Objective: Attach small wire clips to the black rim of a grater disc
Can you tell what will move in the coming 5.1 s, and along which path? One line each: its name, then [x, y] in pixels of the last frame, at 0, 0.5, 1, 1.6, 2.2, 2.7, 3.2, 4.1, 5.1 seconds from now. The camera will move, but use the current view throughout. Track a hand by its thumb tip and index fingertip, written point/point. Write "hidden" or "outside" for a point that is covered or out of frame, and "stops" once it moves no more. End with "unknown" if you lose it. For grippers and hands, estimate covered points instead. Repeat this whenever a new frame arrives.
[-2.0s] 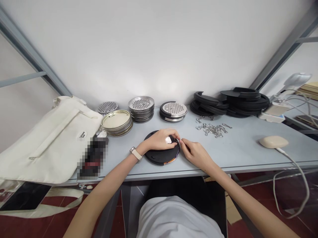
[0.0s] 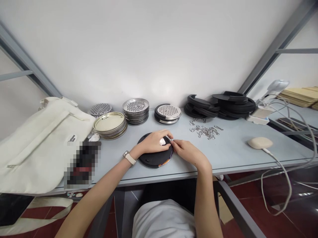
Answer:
right hand: [173, 142]/[174, 152] [173, 143]/[173, 153] [173, 147]/[175, 154] [173, 147]/[175, 153] [173, 148]/[175, 153] [175, 144]/[178, 154] stops

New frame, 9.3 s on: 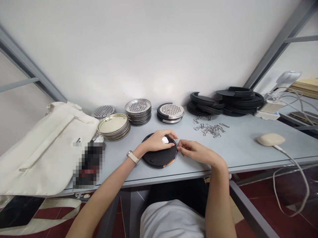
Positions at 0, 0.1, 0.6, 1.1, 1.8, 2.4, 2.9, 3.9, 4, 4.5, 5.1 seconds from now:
right hand: [179, 149]/[184, 154] [179, 148]/[185, 154] [179, 148]/[185, 154] [179, 148]/[184, 154] [178, 147]/[184, 154] [178, 147]/[180, 153] [179, 146]/[177, 152] [179, 146]/[182, 152] [178, 145]/[181, 152] [177, 146]/[184, 153] [177, 145]/[181, 152]

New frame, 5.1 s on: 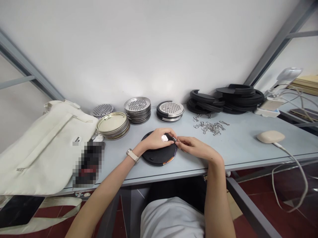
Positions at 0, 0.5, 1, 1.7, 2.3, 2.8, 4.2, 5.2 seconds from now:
right hand: [177, 143]/[180, 150] [178, 143]/[179, 149] [178, 143]/[181, 150] [175, 142]/[174, 147] [176, 142]/[180, 147] [175, 142]/[178, 144] [176, 142]/[180, 147] [176, 142]/[181, 148]

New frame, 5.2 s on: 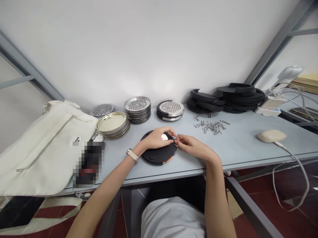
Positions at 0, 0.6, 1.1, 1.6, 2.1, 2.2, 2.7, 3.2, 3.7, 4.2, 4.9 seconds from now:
right hand: [176, 142]/[181, 148] [181, 137]/[186, 143] [174, 139]/[175, 145] [175, 140]/[174, 146] [175, 140]/[176, 147] [175, 140]/[176, 147] [175, 141]/[180, 147] [176, 142]/[181, 147] [177, 141]/[183, 147] [178, 141]/[183, 146] [182, 136]/[186, 142]

